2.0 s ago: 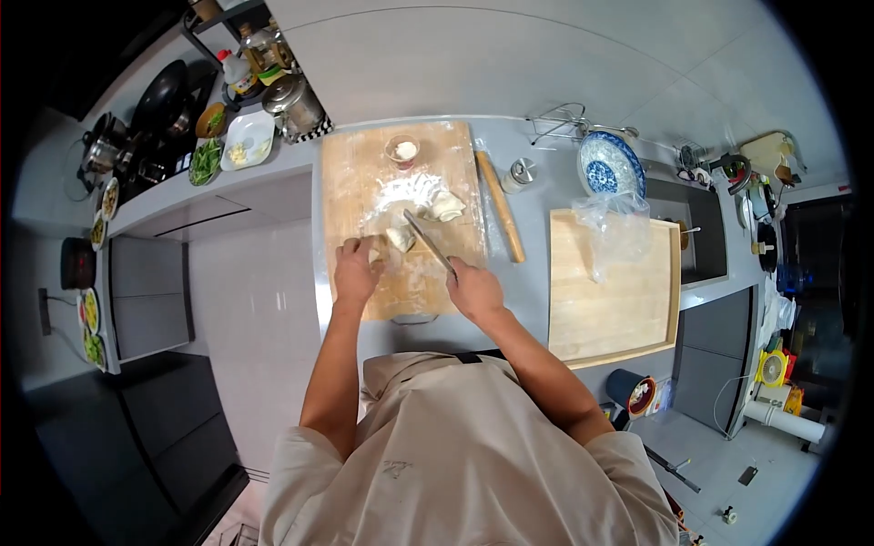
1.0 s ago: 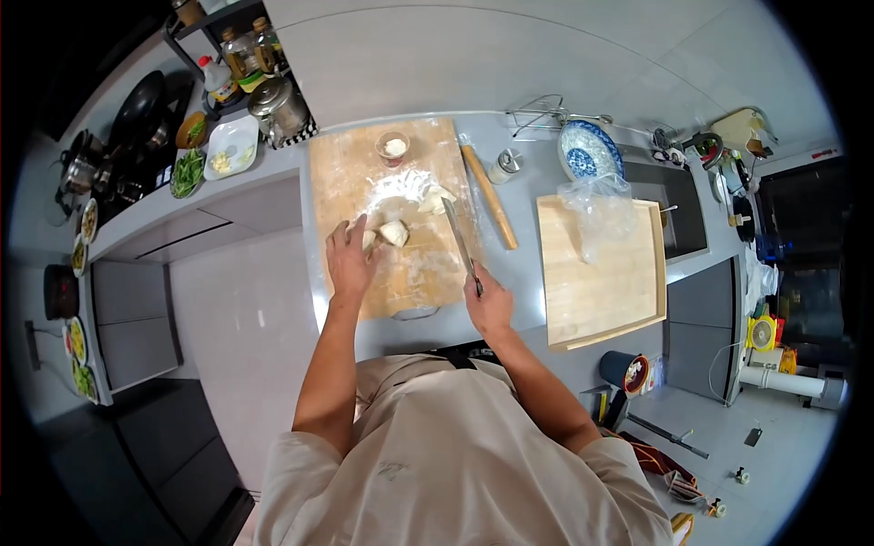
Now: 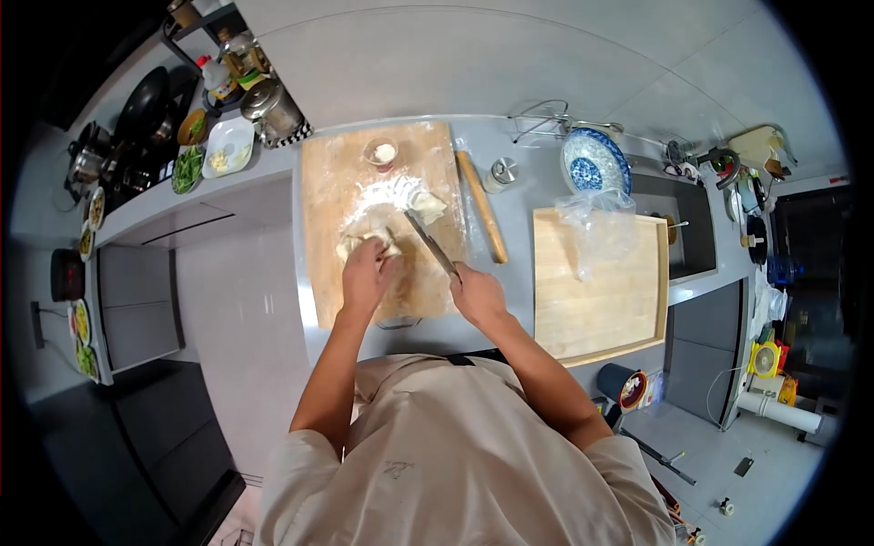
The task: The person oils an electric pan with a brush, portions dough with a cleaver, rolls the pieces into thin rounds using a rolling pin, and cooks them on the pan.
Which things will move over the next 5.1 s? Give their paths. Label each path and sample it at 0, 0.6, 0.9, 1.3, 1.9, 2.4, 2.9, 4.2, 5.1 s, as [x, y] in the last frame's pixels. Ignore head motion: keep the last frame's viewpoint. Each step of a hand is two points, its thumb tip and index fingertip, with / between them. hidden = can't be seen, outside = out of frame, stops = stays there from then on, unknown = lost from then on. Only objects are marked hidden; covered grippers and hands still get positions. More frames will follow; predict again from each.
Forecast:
cleaver with wooden handle: [432, 244] [385, 290] [386, 292] [383, 278] [403, 262] [414, 255] [447, 270] [499, 245] [483, 253]
larger dough piece: [427, 206] [427, 206] [427, 206] [427, 206] [427, 206] [427, 206] [427, 206] [592, 167] [587, 174]
small dough scrap: hidden [358, 280] [358, 282] [364, 277] [364, 277] [366, 244] hidden hidden hidden
left hand: [393, 259]/[388, 246] [362, 286]/[358, 277] [360, 289]/[358, 281] [341, 267]/[337, 261] [348, 275]/[343, 259] [383, 248]/[381, 242] [378, 261]/[380, 243] [584, 188]/[592, 172] [447, 268]/[455, 255]
right hand: [460, 279]/[459, 276] [419, 315]/[419, 307] [417, 319]/[417, 312] [413, 309]/[415, 301] [424, 297]/[426, 286] [434, 288]/[436, 280] [477, 300]/[466, 279] [609, 184]/[605, 171] [486, 293]/[488, 276]

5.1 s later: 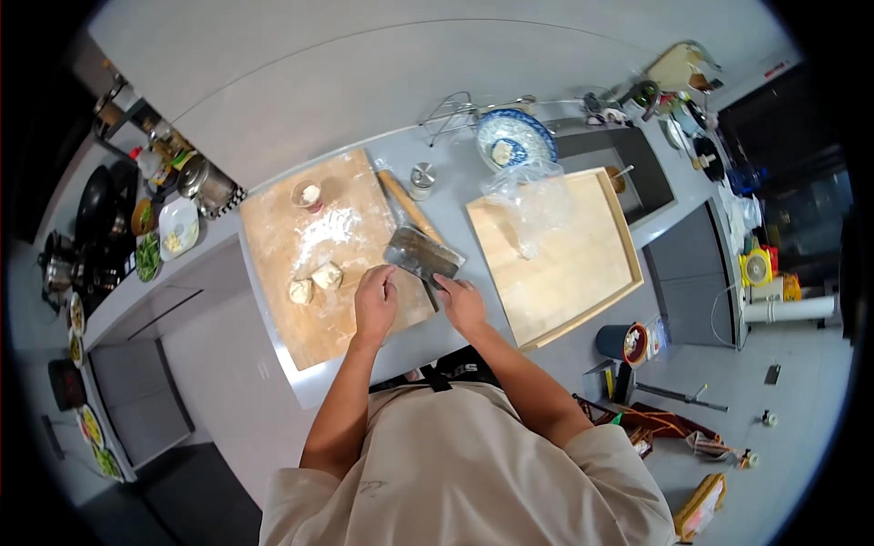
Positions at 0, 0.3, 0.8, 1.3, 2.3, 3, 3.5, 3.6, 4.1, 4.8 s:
clear plastic bag: [529, 202] [529, 202] [528, 136] [512, 139] [512, 146] stops
dough piece: [328, 277] [328, 277] [328, 277] [328, 277] [323, 275] [342, 278] [340, 277] [335, 285] [337, 292] [299, 292]
dough piece: [300, 291] [300, 291] [300, 291] [300, 291] [288, 269] [286, 238] stops
left hand: [390, 282]/[394, 267] [434, 265]/[437, 248] [519, 163]/[526, 135] [508, 157]/[514, 137] [293, 281]/[282, 260] [326, 258]/[326, 249] [324, 245]/[326, 238] [317, 260]/[324, 255] [323, 271]/[323, 266] [302, 291]/[295, 283]
right hand: [439, 294]/[436, 278] [502, 232]/[525, 205] [555, 143]/[553, 139] [519, 155]/[513, 146] [328, 285]/[319, 264] [341, 283]/[336, 272] [345, 274]/[339, 265] [342, 291]/[335, 281] [339, 300]/[331, 289] [337, 267]/[329, 243]

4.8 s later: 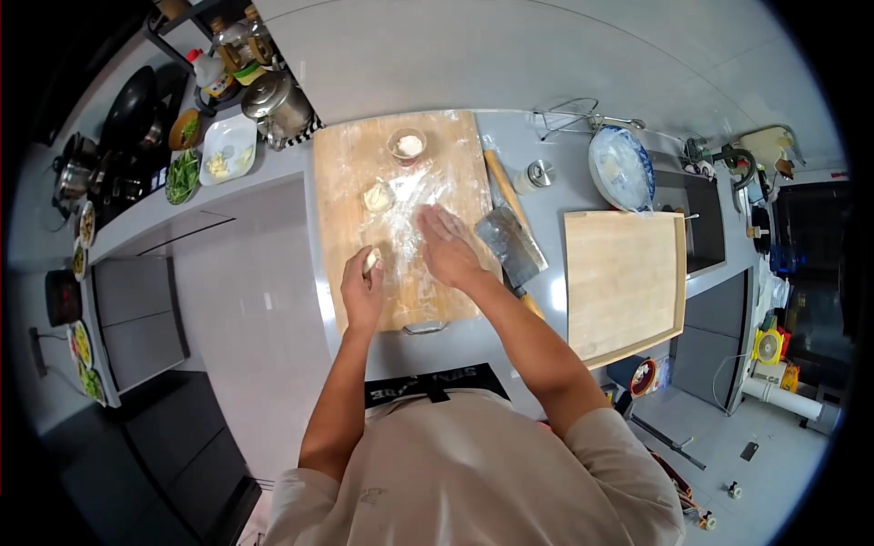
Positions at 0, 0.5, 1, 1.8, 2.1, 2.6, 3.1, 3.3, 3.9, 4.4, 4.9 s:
dough piece: [371, 261] [399, 265] [395, 256] [382, 263] [382, 262] [373, 265] [373, 268] [372, 272] [374, 269] [373, 269] [387, 281]
left hand: [381, 263]/[372, 251] [387, 232]/[387, 232] [381, 224]/[384, 222] [361, 226]/[368, 225] [362, 228]/[361, 231] [345, 221]/[352, 223] [350, 228]/[361, 228] [346, 230]/[359, 228] [355, 232]/[363, 232] [353, 233]/[362, 233] [370, 248]/[380, 250]
right hand: [426, 245]/[422, 216] [405, 272]/[400, 256] [400, 262]/[395, 247] [391, 267]/[386, 252] [383, 269]/[384, 262] [380, 265]/[378, 260] [378, 272]/[382, 261] [376, 275]/[378, 261] [383, 278]/[379, 255] [376, 285]/[375, 259] [386, 294]/[383, 279]

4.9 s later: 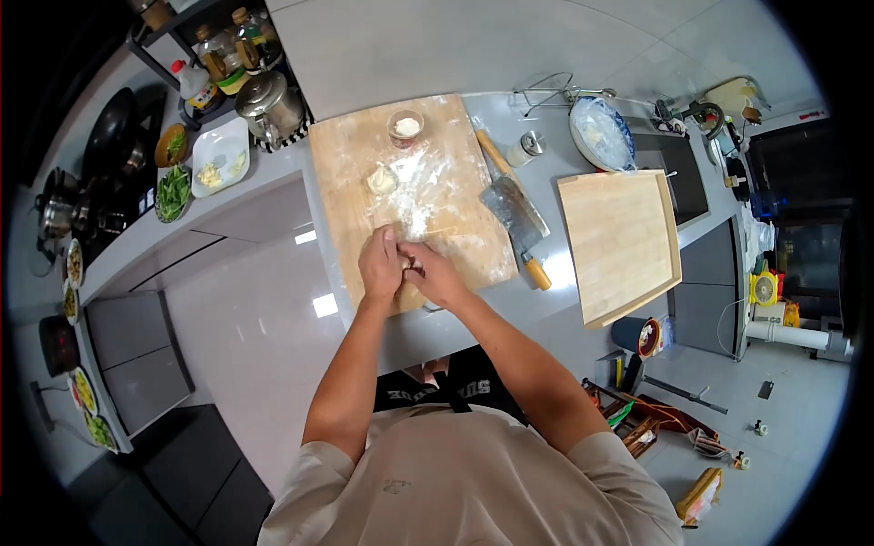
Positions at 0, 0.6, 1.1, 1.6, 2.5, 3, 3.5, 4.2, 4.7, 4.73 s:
cleaver with wooden handle: [515, 218] [515, 218] [515, 218] [515, 218] [515, 218] [515, 218] [515, 218] [514, 215] [558, 212] [560, 213]
dough piece: [404, 261] [396, 242] [410, 251] [415, 211] [432, 246] [428, 213] [418, 218] [413, 233] stops
left hand: [385, 230]/[393, 233] [381, 202]/[391, 207] [367, 240]/[371, 235] [375, 254]/[372, 248] [383, 256]/[375, 248] [385, 256]/[377, 248] [387, 259]/[381, 248] [472, 244]/[477, 228] [541, 238]/[548, 225] [542, 238]/[548, 225]
right hand: [407, 273]/[401, 258] [402, 246]/[399, 234] [425, 271]/[425, 247] [413, 223]/[415, 196] [419, 262]/[410, 220] [425, 232]/[430, 209] [422, 222]/[427, 188] [535, 260]/[540, 234] [572, 264]/[577, 246] [572, 263]/[577, 246]

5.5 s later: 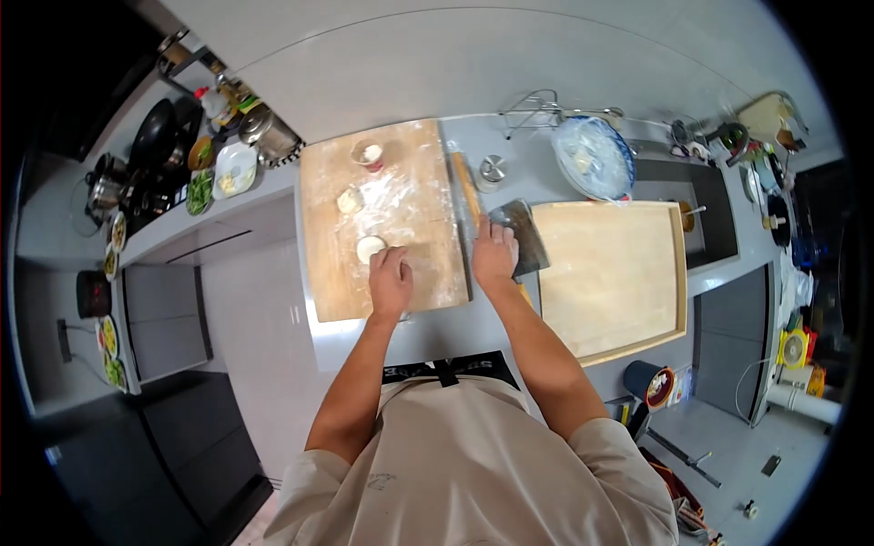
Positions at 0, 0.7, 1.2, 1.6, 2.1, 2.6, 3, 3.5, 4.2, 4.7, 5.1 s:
wooden rolling pin: [471, 199] [459, 206] [459, 206] [459, 206] [459, 206] [467, 204] [446, 235] [375, 249] [372, 262] [391, 258] [386, 274]
dough piece: [370, 250] [370, 250] [387, 217] [387, 247] [385, 270] [373, 251] [373, 251] [373, 251] [373, 251] [376, 246] [384, 262]
left hand: [404, 263]/[407, 249] [338, 216]/[347, 200] [336, 263]/[337, 243] [329, 271]/[330, 253] [332, 276]/[327, 253] [392, 259]/[402, 239] [331, 262]/[331, 242] [340, 240]/[321, 225] [347, 262]/[324, 241] [363, 245]/[361, 221] [350, 268]/[346, 258]
right hand: [485, 239]/[486, 219] [363, 242]/[359, 222] [374, 229]/[372, 208] [378, 259]/[373, 239] [363, 283]/[362, 244] [468, 242]/[473, 223] [466, 268]/[464, 242] [414, 256]/[409, 233] [396, 270]/[408, 235] [411, 261]/[403, 249] [424, 283]/[420, 269]

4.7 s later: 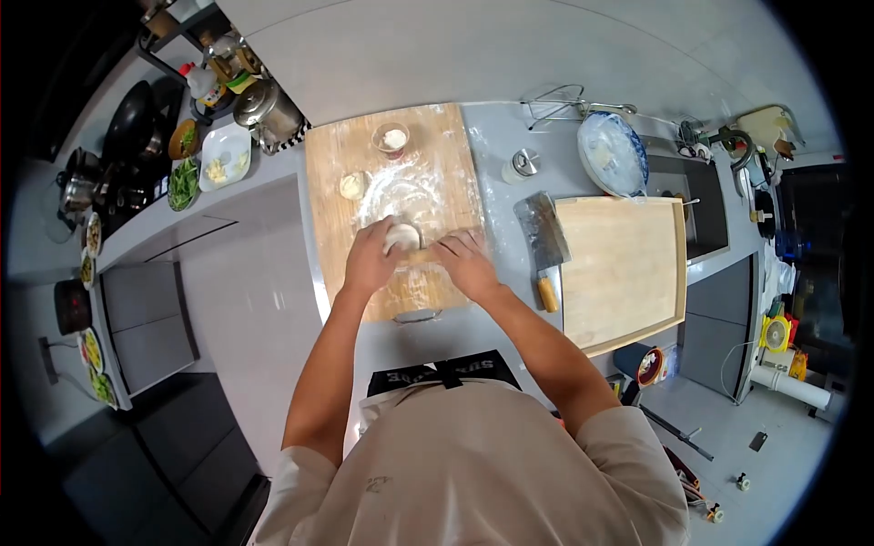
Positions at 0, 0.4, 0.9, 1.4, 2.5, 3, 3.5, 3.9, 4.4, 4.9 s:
wooden rolling pin: [422, 255] [417, 273] [405, 258] [406, 272] [421, 278] [414, 293] [402, 244] [405, 256] [401, 244] [416, 282]
dough piece: [403, 242] [406, 257] [406, 257] [406, 257] [404, 254] [408, 260] stops
left hand: [391, 242]/[388, 215] [376, 268]/[369, 256] [373, 258]/[345, 237] [378, 266]/[348, 244] [387, 251]/[379, 226] [375, 272]/[367, 261] [365, 208]/[336, 186] [373, 241]/[341, 217] [368, 222]/[333, 201] [386, 255]/[375, 228]
right hand: [444, 259]/[435, 245] [458, 281]/[454, 267] [430, 256]/[444, 217] [434, 283]/[449, 241] [457, 280]/[457, 265] [455, 306]/[452, 290] [432, 214]/[456, 185] [426, 245]/[448, 209] [420, 223]/[442, 186] [456, 282]/[454, 270]

